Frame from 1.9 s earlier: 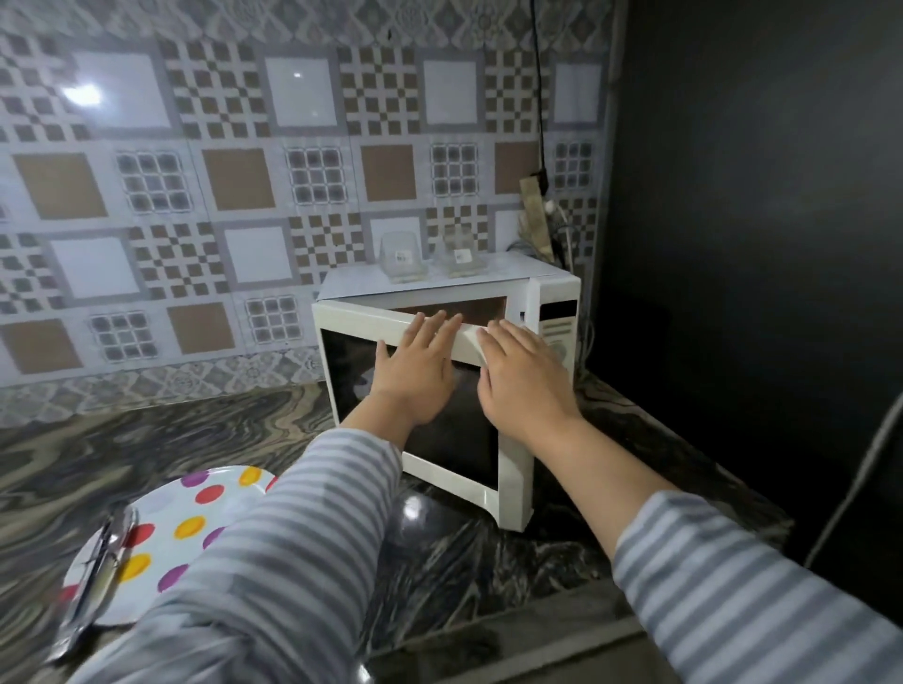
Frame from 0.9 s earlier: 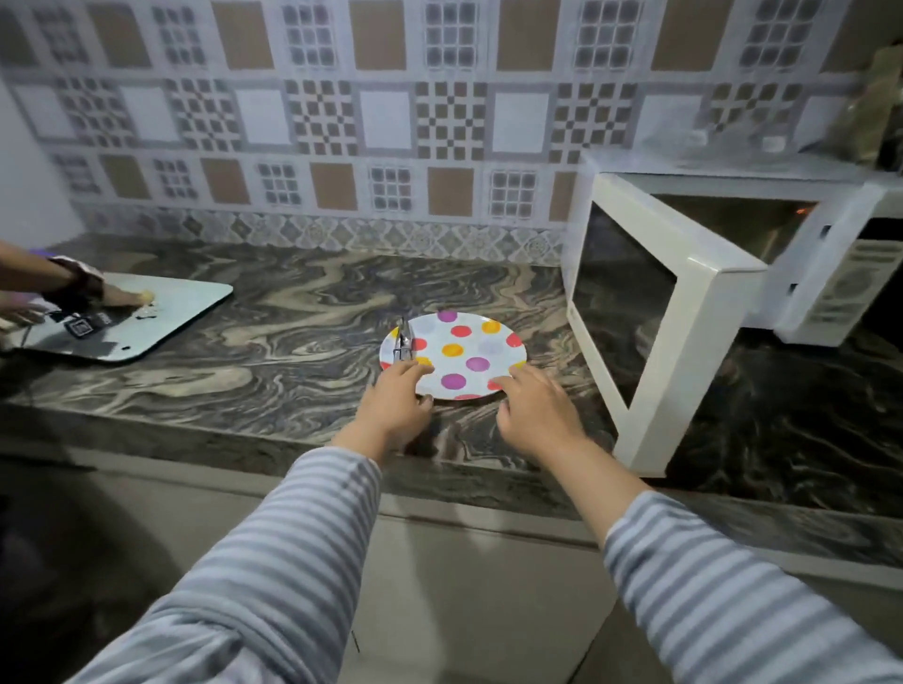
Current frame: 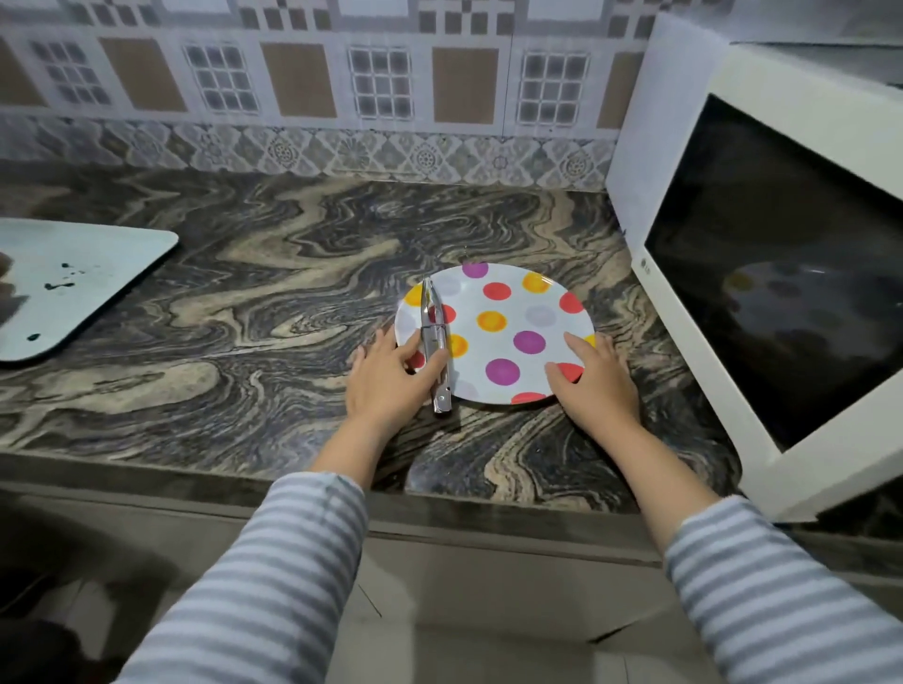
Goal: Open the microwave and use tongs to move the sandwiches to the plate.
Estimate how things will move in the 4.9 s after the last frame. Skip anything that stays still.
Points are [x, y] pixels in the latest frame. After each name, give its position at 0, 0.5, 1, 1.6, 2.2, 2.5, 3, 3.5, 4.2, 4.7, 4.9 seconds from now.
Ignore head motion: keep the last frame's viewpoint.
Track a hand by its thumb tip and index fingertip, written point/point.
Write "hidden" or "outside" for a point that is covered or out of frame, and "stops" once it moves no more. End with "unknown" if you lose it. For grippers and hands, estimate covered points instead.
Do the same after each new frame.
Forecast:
polka dot plate: [495, 333] [506, 424] outside outside outside outside outside outside stops
metal tongs: [436, 346] [443, 460] outside outside outside outside [899, 388] [896, 369] [897, 378] outside outside
left hand: [445, 349]/[423, 325] [466, 471]/[417, 436] outside outside outside outside outside/[828, 379] outside/[839, 372] [836, 357]/[860, 304] outside outside
right hand: [549, 362]/[566, 332] [584, 467]/[610, 396] outside outside outside outside outside outside [892, 381]/[880, 380] outside outside

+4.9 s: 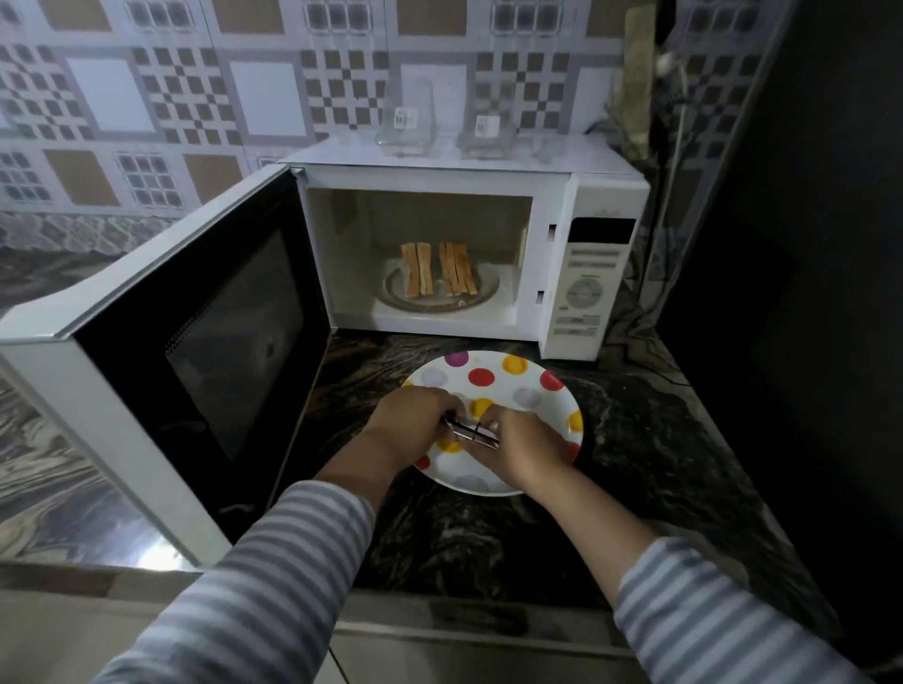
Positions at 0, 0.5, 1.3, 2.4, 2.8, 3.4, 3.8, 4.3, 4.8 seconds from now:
metal tongs: [470, 430] [469, 432] [451, 309] [428, 279] [469, 346] [472, 414] [475, 328] [455, 276] [454, 276]
triangular sandwich half: [416, 269] [416, 269] [416, 269] [415, 273] [453, 339] [455, 407] stops
left hand: [448, 422]/[465, 415] [430, 427]/[448, 409] [415, 415]/[399, 382] [406, 408]/[403, 372] stops
right hand: [461, 435]/[474, 431] [486, 441]/[496, 393] [454, 328]/[479, 338] [436, 286]/[453, 283] [472, 364]/[483, 377] [479, 441]/[499, 431] [471, 356]/[501, 352] [444, 284]/[465, 300] [461, 287]/[478, 296]

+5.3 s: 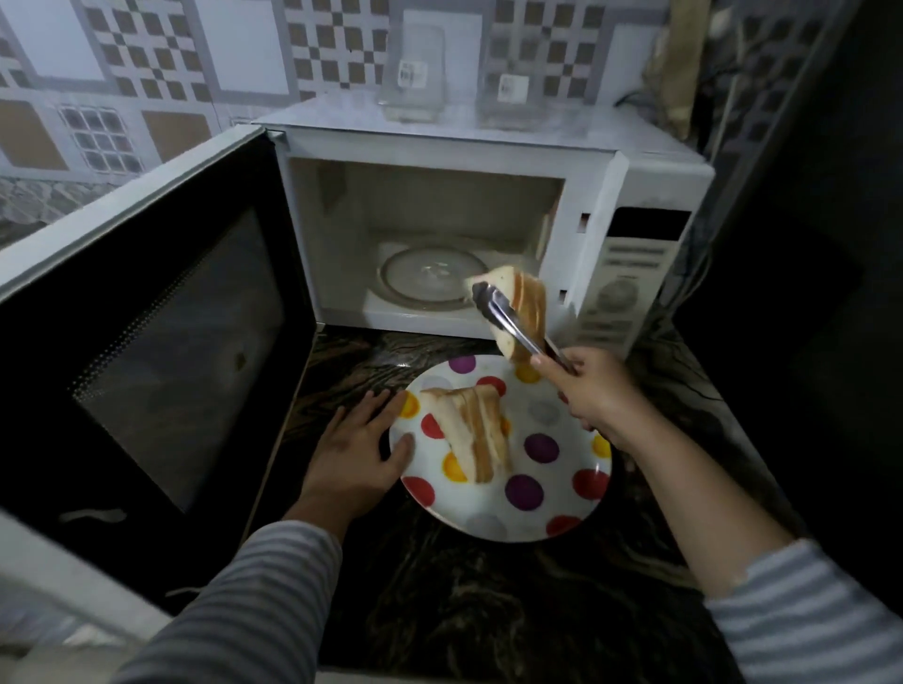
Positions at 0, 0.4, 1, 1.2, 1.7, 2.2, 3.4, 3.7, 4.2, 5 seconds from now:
polka dot plate: [499, 446] [499, 446] [499, 446] [499, 446] [499, 446] [499, 446] [499, 446] [499, 446] [499, 446] [492, 491]
metal tongs: [522, 331] [556, 428] [576, 462] [643, 506] [577, 544] [560, 538] [458, 457] [453, 460] [460, 476] [425, 516]
triangular sandwich half: [470, 429] [470, 429] [470, 429] [470, 429] [470, 429] [470, 429] [470, 429] [470, 429] [470, 429] [451, 458]
triangular sandwich half: [514, 309] [541, 400] [539, 410] [539, 410] [539, 410] [539, 410] [539, 410] [539, 410] [539, 410] [537, 455]
left hand: [410, 436]/[404, 387] [412, 439]/[404, 388] [412, 432]/[402, 386] [418, 434]/[402, 392] [599, 600]/[563, 470] [544, 562]/[540, 522] [426, 474]/[383, 419] [434, 485]/[398, 438] [431, 474]/[406, 425] [417, 494]/[409, 456]
right hand: [532, 353]/[538, 373] [562, 458]/[571, 453] [578, 501]/[615, 495] [649, 563]/[679, 542] [609, 605]/[599, 532] [591, 608]/[573, 511] [491, 494]/[508, 479] [469, 492]/[493, 471] [597, 430]/[602, 399] [589, 496]/[598, 450]

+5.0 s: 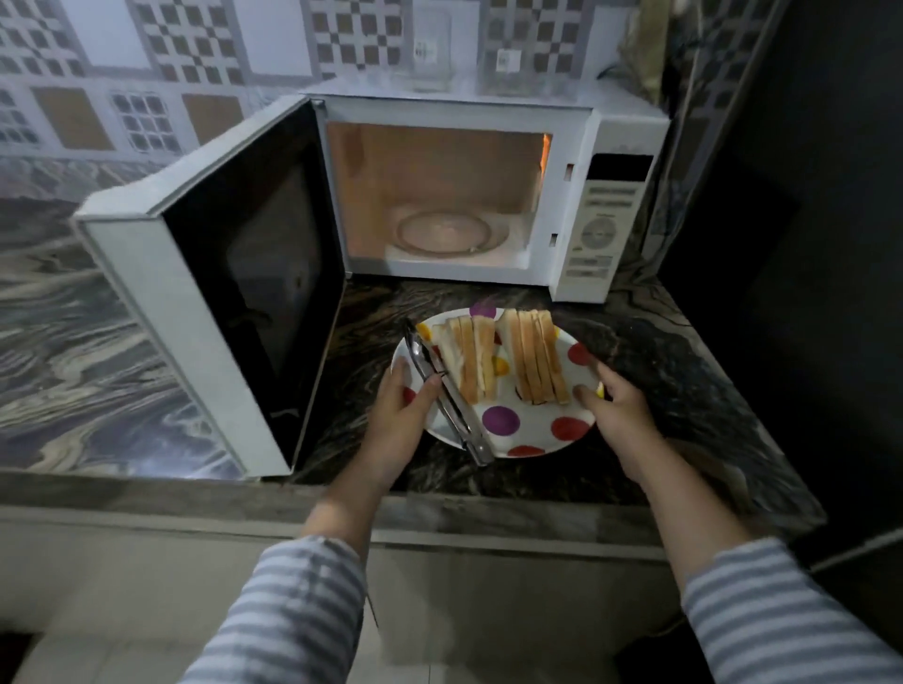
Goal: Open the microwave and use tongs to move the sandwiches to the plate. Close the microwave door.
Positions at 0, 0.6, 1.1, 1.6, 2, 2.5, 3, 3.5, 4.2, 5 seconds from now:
polka dot plate: [497, 382] outside outside outside [39, 446] [174, 345] [204, 330] [205, 336] [202, 313] [202, 313]
metal tongs: [446, 395] outside outside outside outside [49, 344] [91, 319] [86, 326] [37, 291] [37, 291]
triangular sandwich half: [464, 355] outside outside outside outside [76, 314] [116, 297] [112, 304] [112, 296] [111, 286]
triangular sandwich half: [532, 355] [522, 667] outside outside [38, 415] [177, 319] [207, 304] [203, 313] [196, 297] [196, 297]
left hand: [440, 375]/[431, 353] outside outside outside outside [30, 325]/[54, 316] [74, 299]/[89, 297] [71, 309]/[70, 311] [74, 296]/[82, 280] [232, 238]/[192, 105]
right hand: [574, 385]/[581, 354] outside/[580, 627] outside outside [42, 475]/[85, 399] [159, 344]/[187, 306] [188, 326]/[220, 295] [189, 329]/[198, 323] [169, 339]/[212, 305] [165, 249]/[118, 127]

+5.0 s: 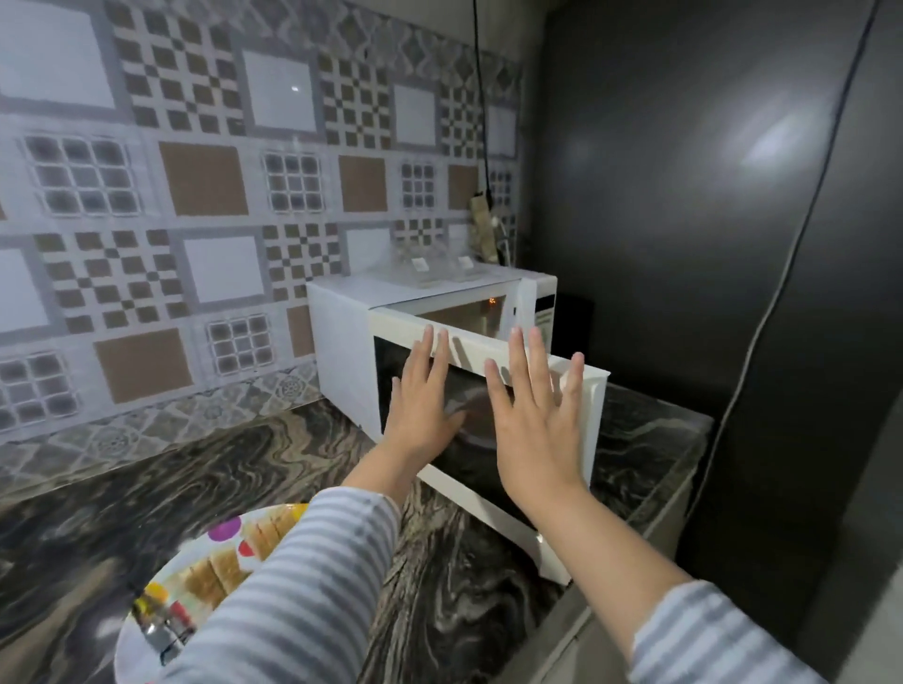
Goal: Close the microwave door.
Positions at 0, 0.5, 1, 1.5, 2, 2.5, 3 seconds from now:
white microwave door with dark window: [473, 430] [495, 400] [472, 370] [447, 364] [448, 364] [456, 359] [456, 358]
left hand: [466, 410]/[440, 328] [520, 385]/[492, 315] [511, 362]/[495, 301] [493, 354]/[477, 298] [535, 353]/[500, 324] [544, 340]/[506, 318] [538, 340]/[502, 319]
right hand: [506, 419]/[493, 346] [534, 385]/[545, 324] [527, 346]/[526, 299] [507, 340]/[501, 291] [531, 316]/[527, 282] [536, 312]/[534, 276] [535, 312]/[534, 276]

